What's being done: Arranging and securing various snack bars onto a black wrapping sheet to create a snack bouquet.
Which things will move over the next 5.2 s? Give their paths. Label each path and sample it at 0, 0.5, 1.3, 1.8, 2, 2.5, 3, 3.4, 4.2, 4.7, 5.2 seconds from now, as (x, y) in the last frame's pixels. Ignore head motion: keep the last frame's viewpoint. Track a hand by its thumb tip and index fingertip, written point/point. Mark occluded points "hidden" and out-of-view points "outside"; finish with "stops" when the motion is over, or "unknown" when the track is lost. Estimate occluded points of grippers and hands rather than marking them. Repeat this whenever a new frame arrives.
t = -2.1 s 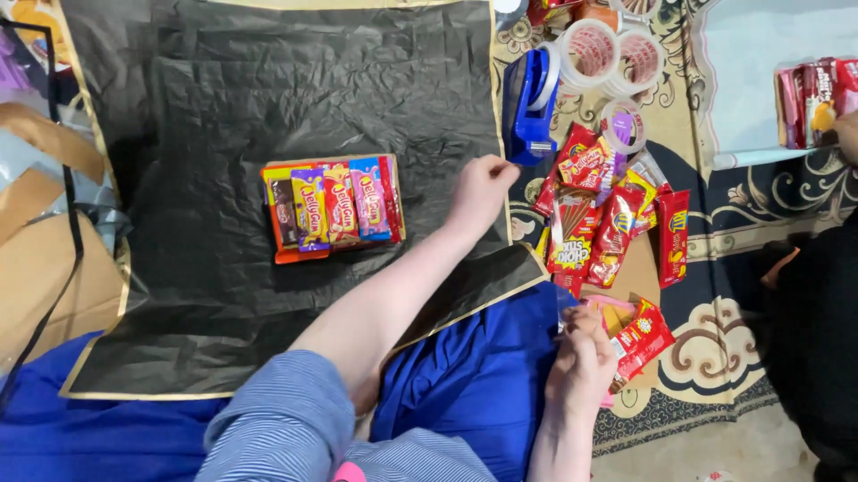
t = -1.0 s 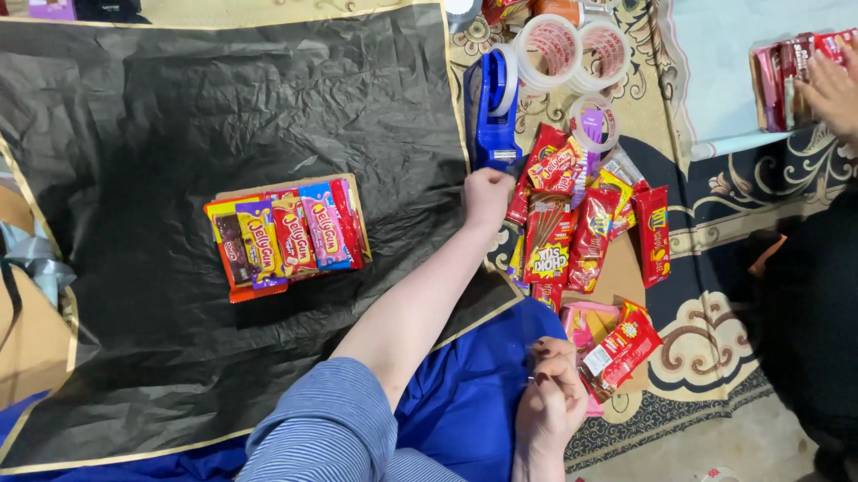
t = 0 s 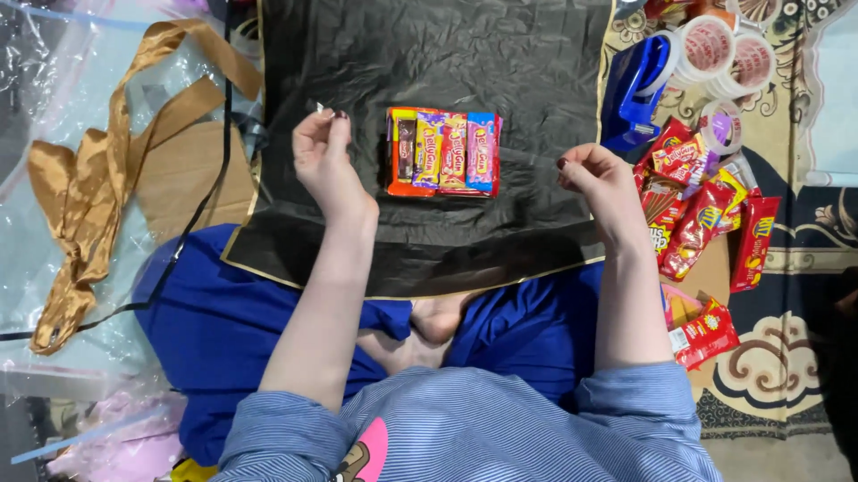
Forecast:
strip of clear tape: (442, 138) (456, 149) (443, 153) (440, 157) (441, 158) stops
left hand: (344, 112)/(329, 114) (366, 144)/(354, 144) (369, 147)/(357, 144) (379, 155)/(365, 151) (381, 156)/(368, 151) (381, 161)/(355, 154) (385, 162)/(380, 162) (390, 164)/(361, 154) (390, 135)/(384, 140) (421, 147)/(379, 134) (423, 145)/(376, 131)
right hand: (562, 167)/(564, 165) (553, 161)/(552, 151) (519, 163)/(522, 160) (511, 165)/(513, 165) (509, 164)/(513, 164) (508, 166)/(515, 162) (508, 167)/(515, 164) (508, 167)/(514, 165) (514, 152)/(506, 155) (521, 149)/(514, 158) (659, 131)/(664, 134)

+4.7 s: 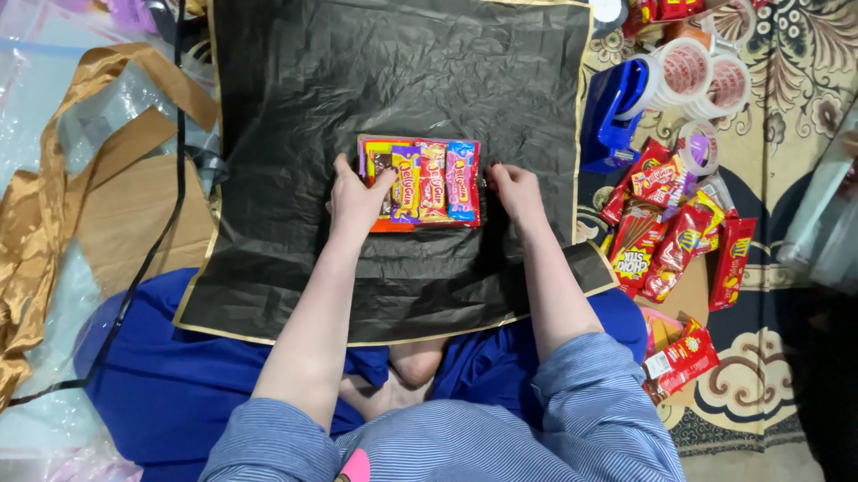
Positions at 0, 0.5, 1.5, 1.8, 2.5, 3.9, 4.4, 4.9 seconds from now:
strip of clear tape: hidden hidden (639, 275) (629, 278) (513, 174) (426, 182) (424, 180) (421, 178)
left hand: (391, 172)/(345, 158) (392, 170)/(343, 155) (649, 171)/(634, 183) (625, 179)/(619, 182) (487, 22)/(489, 18) (419, 82)/(422, 75) (419, 90)/(420, 86) (422, 90)/(422, 86)
right hand: (494, 169)/(488, 177) (629, 145)/(634, 147) (629, 414)/(627, 408) (621, 401)/(618, 398) (540, 329)/(537, 327) (428, 289)/(432, 293) (424, 276)/(433, 282) (412, 245)/(429, 252)

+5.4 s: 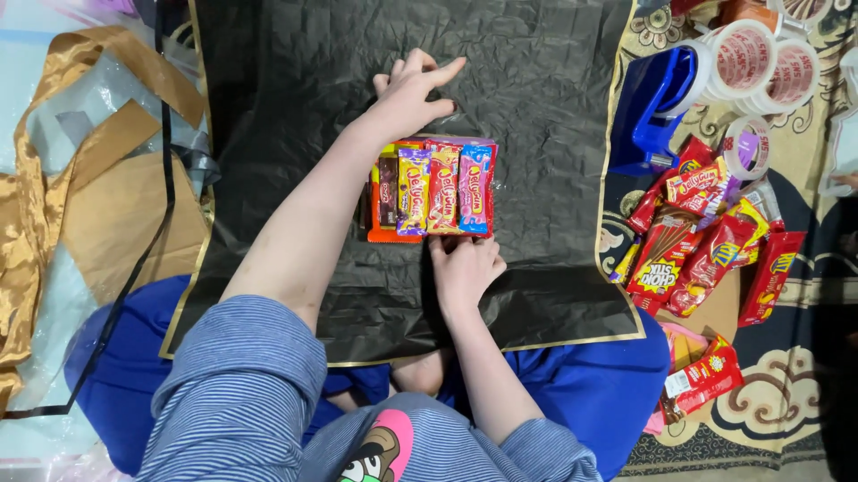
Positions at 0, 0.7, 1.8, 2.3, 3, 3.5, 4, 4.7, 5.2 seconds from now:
left hand: (449, 109)/(462, 64) (439, 116)/(451, 77) (426, 130)/(430, 64) (454, 107)/(448, 125) (414, 192)/(409, 202) (412, 271)/(430, 248) (400, 270)/(429, 246) (409, 279)/(418, 254) (399, 260)/(428, 232)
right hand: (433, 237)/(453, 245) (432, 237)/(452, 249) (433, 236)/(452, 247) (435, 235)/(455, 243) (444, 267)/(434, 252) (441, 277)/(431, 263) (450, 274)/(433, 252) (445, 273)/(424, 245) (441, 307)/(422, 283)

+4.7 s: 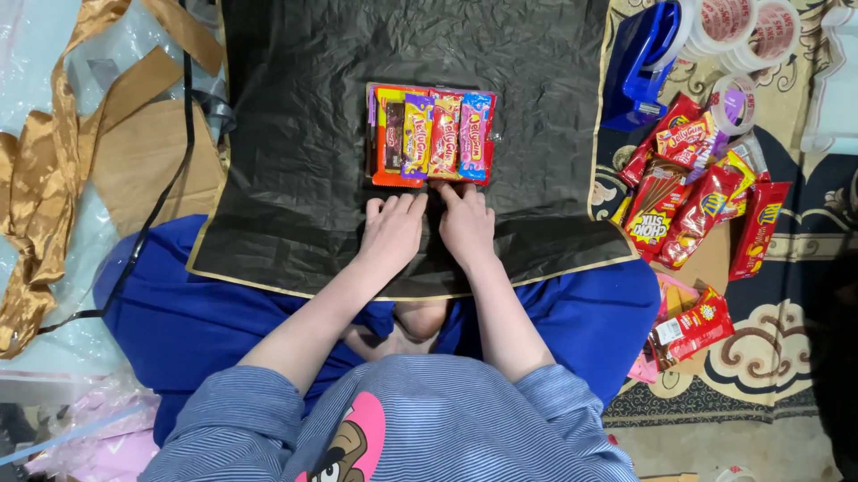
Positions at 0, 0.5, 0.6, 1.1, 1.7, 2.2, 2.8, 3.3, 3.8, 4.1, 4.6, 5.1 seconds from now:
bundle of colorful snack bars: (432, 135) (432, 135) (432, 135) (432, 135) (432, 135) (432, 135) (439, 132) (438, 132) (441, 134) (453, 117) stops
left hand: (417, 216)/(425, 194) (408, 203)/(435, 179) (407, 204)/(436, 179) (411, 191)/(421, 185) (418, 207)/(429, 187) (419, 197)/(439, 177) (408, 199)/(436, 181) (426, 193)/(434, 193) (420, 203)/(438, 181) (425, 208)/(438, 177) (429, 205)/(435, 203) (473, 216)/(478, 217)
right hand: (450, 213)/(431, 188) (445, 245)/(428, 224) (447, 241)/(433, 225) (445, 220)/(439, 210) (445, 206)/(440, 203) (448, 202)/(441, 196) (450, 209)/(452, 206) (442, 201)/(438, 206) (445, 208)/(442, 224) (459, 207)/(449, 215) (616, 136)/(611, 128) (680, 97)/(682, 101)

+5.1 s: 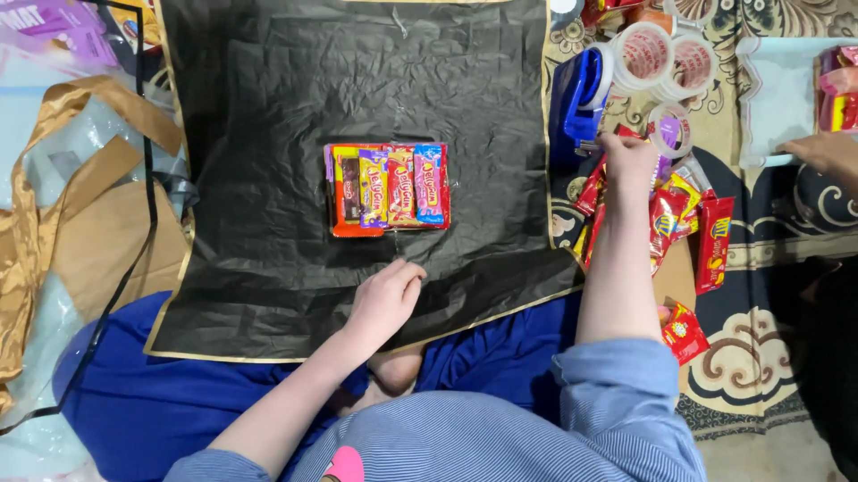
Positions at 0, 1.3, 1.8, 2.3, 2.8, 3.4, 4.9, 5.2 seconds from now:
strip of clear tape: hidden (599, 204) (602, 185) (404, 172) (369, 185) stops
left hand: (416, 282)/(422, 281) (593, 151)/(589, 151) (587, 122)/(587, 117) (389, 100)/(389, 92) (367, 117)/(364, 110) (360, 127)/(362, 126) (371, 135)/(368, 141) (377, 128)/(366, 143)
right hand: (599, 140)/(603, 143) (604, 260)/(608, 272) (613, 256)/(616, 269) (423, 253)/(421, 252) (373, 259)/(371, 257) (372, 242)/(371, 245) (371, 229)/(371, 236) (362, 231)/(370, 236)

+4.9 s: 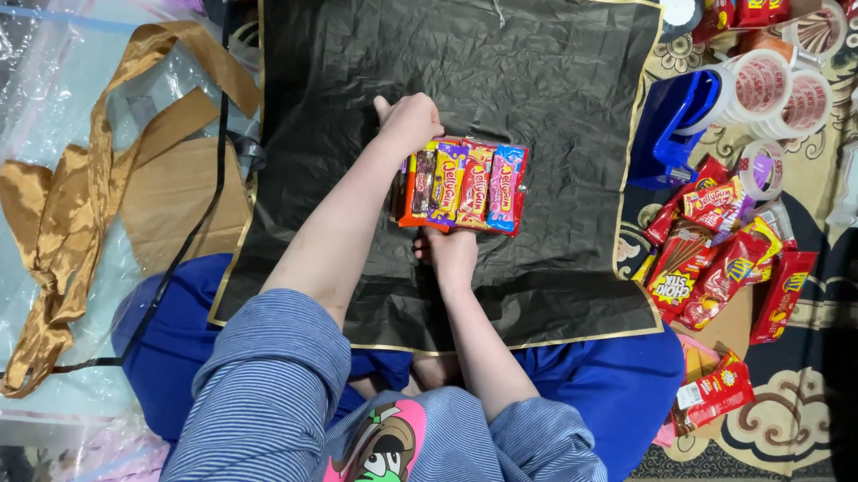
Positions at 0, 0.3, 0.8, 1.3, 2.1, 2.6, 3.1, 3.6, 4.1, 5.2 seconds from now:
left hand: (439, 129)/(435, 133) (451, 123)/(434, 136) (457, 222)/(470, 158) (441, 207)/(438, 152) (436, 208)/(437, 152) (444, 258)/(453, 250) (439, 267)/(446, 254) (436, 203)/(433, 164) (422, 251)/(417, 202) (219, 272)/(244, 262)
right hand: (426, 229)/(424, 235) (419, 229)/(425, 236) (432, 230)/(423, 237) (524, 213)/(528, 193) (470, 265)/(452, 226) (483, 268)/(457, 246) (546, 243)/(529, 238) (482, 235)/(488, 189) (517, 251)/(508, 221) (637, 297)/(636, 277)

